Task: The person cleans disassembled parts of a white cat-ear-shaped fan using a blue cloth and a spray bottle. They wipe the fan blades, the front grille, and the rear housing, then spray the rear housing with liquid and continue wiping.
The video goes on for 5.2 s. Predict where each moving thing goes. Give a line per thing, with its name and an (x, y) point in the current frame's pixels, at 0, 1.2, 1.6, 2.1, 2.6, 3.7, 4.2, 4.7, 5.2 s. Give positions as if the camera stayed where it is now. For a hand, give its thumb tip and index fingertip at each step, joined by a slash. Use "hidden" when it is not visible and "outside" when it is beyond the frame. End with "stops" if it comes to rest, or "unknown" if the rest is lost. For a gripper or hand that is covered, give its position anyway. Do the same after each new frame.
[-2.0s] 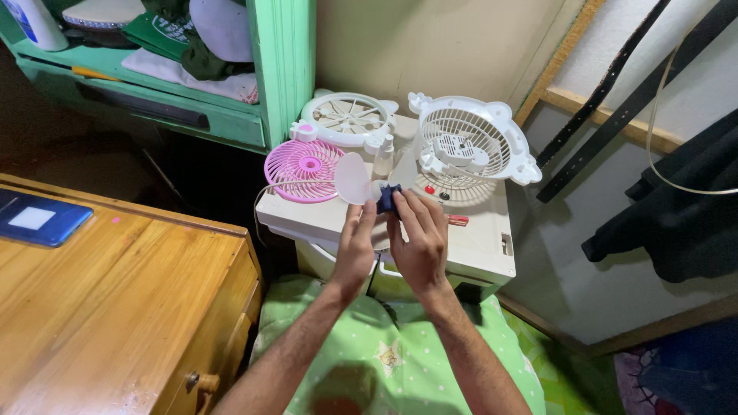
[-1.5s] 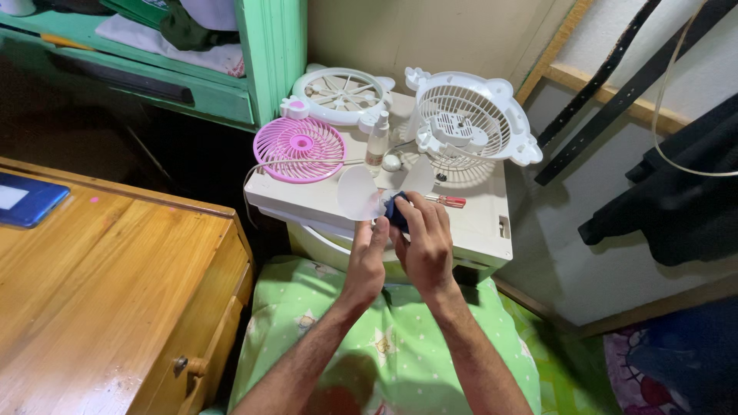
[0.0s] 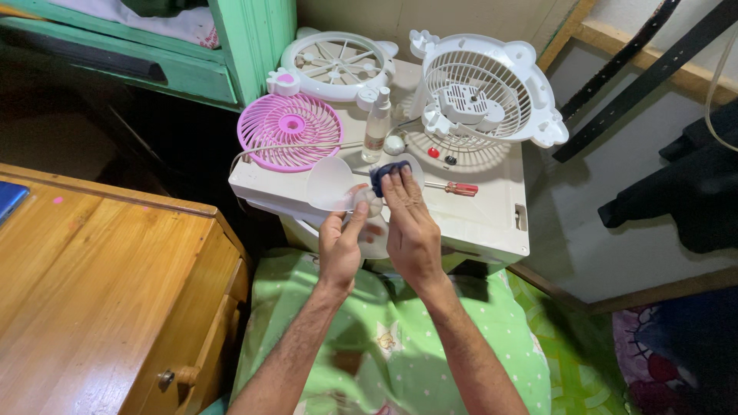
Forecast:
translucent white fan blade: (364, 202) (368, 197) (365, 201) (372, 213) (359, 202) (374, 216) (375, 203) (392, 196) (387, 187)
dark blue cloth: (387, 176) (409, 183) (379, 200) (401, 221) (416, 225) (389, 185) (382, 195) (414, 160) (392, 189)
left hand: (362, 205)/(370, 192) (378, 208)/(374, 187) (370, 217)/(365, 196) (380, 232)/(370, 211) (366, 226)/(359, 194) (401, 240)/(385, 205) (385, 220)/(374, 174) (391, 223)/(390, 174) (386, 216)/(370, 156)
right hand: (396, 207)/(386, 177) (425, 194)/(412, 181) (390, 211)/(384, 186) (395, 209)/(389, 215) (417, 204)/(428, 230) (401, 186)/(397, 173) (389, 224)/(379, 194) (391, 198)/(416, 157) (389, 215)/(386, 193)

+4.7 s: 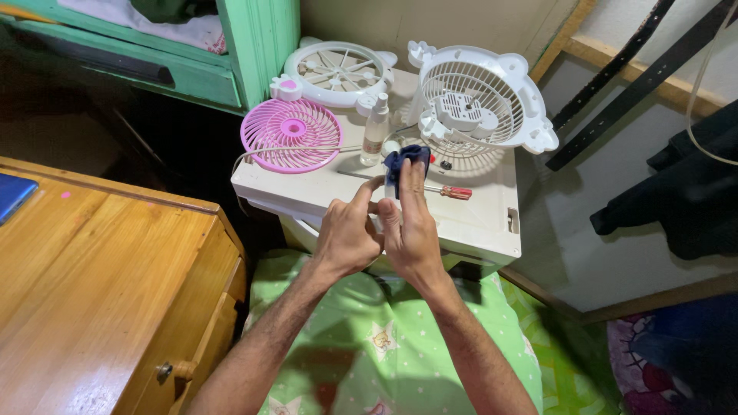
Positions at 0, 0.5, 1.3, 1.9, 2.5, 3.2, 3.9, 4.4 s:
translucent white fan blade: (386, 198) (382, 189) (381, 170) (391, 181) (361, 173) (394, 190) (370, 213) (370, 178)
dark blue cloth: (407, 164) (386, 190) (419, 183) (406, 198) (393, 199) (404, 212) (400, 220) (427, 178)
left hand: (385, 224)/(384, 177) (380, 217)/(366, 160) (386, 171)/(414, 133) (380, 187)/(404, 157) (357, 176)/(378, 141) (382, 200)/(407, 178) (380, 212)/(382, 165) (375, 187)/(363, 169)
right hand: (384, 199)/(409, 161) (383, 216)/(380, 195) (420, 205)/(412, 185) (407, 183)/(404, 173) (395, 232)/(383, 213) (406, 191)/(400, 187) (403, 208)/(396, 201) (435, 175)/(441, 159)

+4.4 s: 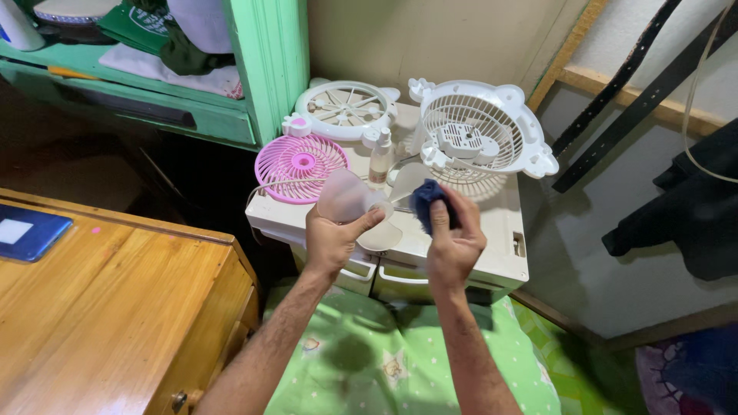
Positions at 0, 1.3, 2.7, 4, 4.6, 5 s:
translucent white fan blade: (376, 205) (374, 194) (373, 213) (381, 219) (373, 227) (374, 234)
dark blue cloth: (430, 204) (391, 220) (419, 200) (421, 224) (412, 201) (400, 199)
left hand: (381, 214)/(369, 198) (380, 203)/(362, 190) (390, 217)/(385, 230) (371, 203)/(373, 238) (367, 207)/(386, 237) (378, 218)/(372, 259)
right hand: (437, 202)/(443, 186) (391, 219)/(392, 209) (431, 196)/(418, 190) (437, 228)/(430, 202) (403, 232)/(389, 209) (405, 214)/(401, 196)

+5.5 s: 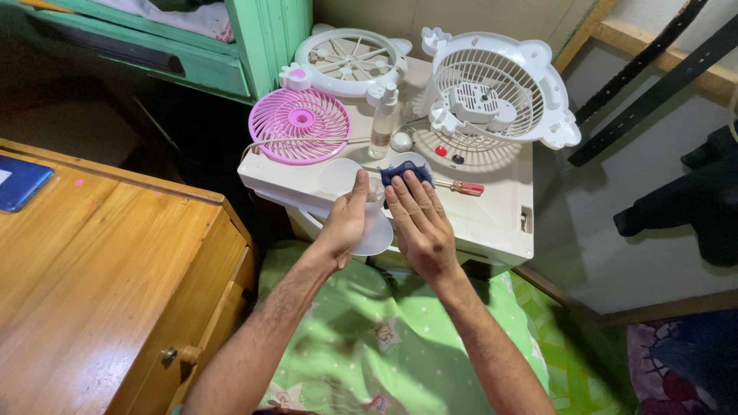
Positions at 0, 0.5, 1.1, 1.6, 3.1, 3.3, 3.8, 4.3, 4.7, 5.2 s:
translucent white fan blade: (369, 196) (365, 191) (368, 183) (377, 182) (367, 206) (368, 197) (367, 195) (339, 170) (362, 124) (454, 76)
dark blue cloth: (406, 175) (421, 167) (386, 193) (400, 197) (394, 208) (405, 190) (391, 209) (396, 179) (406, 194) (406, 194)
left hand: (358, 175)/(386, 197) (344, 173)/(375, 190) (345, 179)/(372, 174) (353, 177)/(386, 187) (365, 209)/(373, 190) (368, 201)/(371, 180) (358, 198)/(364, 170) (334, 170)/(331, 143) (348, 148)/(352, 113) (425, 102)/(434, 48)
right hand: (399, 207)/(388, 185) (430, 188)/(420, 170) (383, 211)/(384, 193) (410, 197)/(408, 182) (402, 216)/(387, 203) (404, 205)/(392, 192) (386, 209)/(381, 195) (392, 179)/(397, 169) (402, 175)/(402, 162) (515, 90)/(513, 70)

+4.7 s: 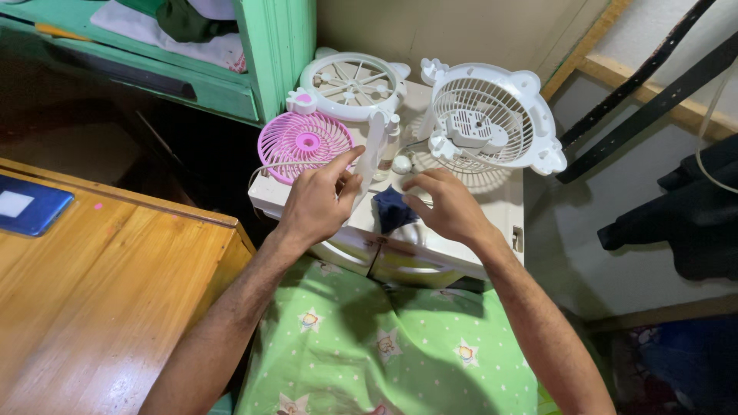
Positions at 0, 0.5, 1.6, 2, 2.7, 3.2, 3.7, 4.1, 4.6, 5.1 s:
translucent white fan blade: (371, 159) (453, 119) (516, 102) (505, 112) (499, 111) (502, 112) (496, 113) (494, 115) (493, 112) (503, 107)
left hand: (358, 180)/(362, 149) (427, 140)/(435, 95) (504, 110)/(509, 90) (499, 134)/(500, 118) (490, 134)/(496, 120) (491, 134)/(498, 119) (493, 134)/(499, 121) (494, 135)/(500, 122) (499, 135)/(503, 123) (500, 126)/(503, 120)
right hand: (405, 202)/(406, 190) (507, 132)/(505, 115) (523, 113)/(518, 86) (512, 112)/(507, 92) (500, 125)/(496, 98) (499, 123)/(496, 99) (493, 120)/(498, 98) (490, 115)/(502, 105) (488, 115)/(505, 111) (499, 108)/(509, 96)

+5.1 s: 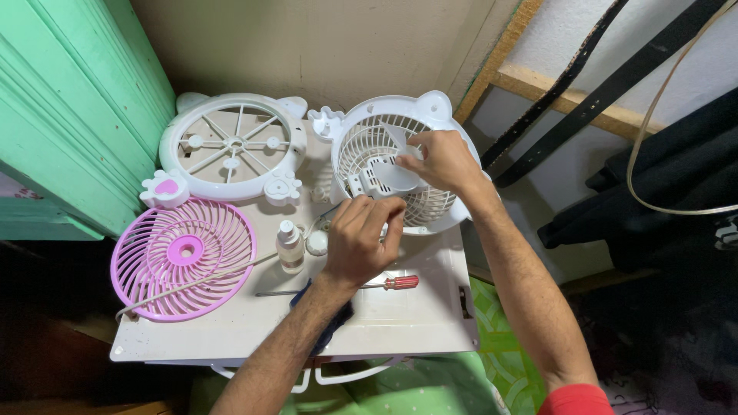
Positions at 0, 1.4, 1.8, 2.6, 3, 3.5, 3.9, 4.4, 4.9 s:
left hand: (399, 212)/(399, 207) (366, 150)/(367, 144) (372, 156)/(372, 146) (375, 158)/(375, 147) (376, 158)/(375, 147) (385, 159)/(381, 148) (387, 162)/(386, 153) (390, 164)/(386, 159) (401, 180)/(396, 177)
right hand: (400, 162)/(410, 143) (406, 176)/(404, 147) (403, 183)/(396, 155) (402, 184)/(397, 155) (404, 181)/(398, 153) (408, 177)/(404, 149) (412, 171)/(409, 148) (412, 170)/(414, 161) (413, 205)/(413, 194)

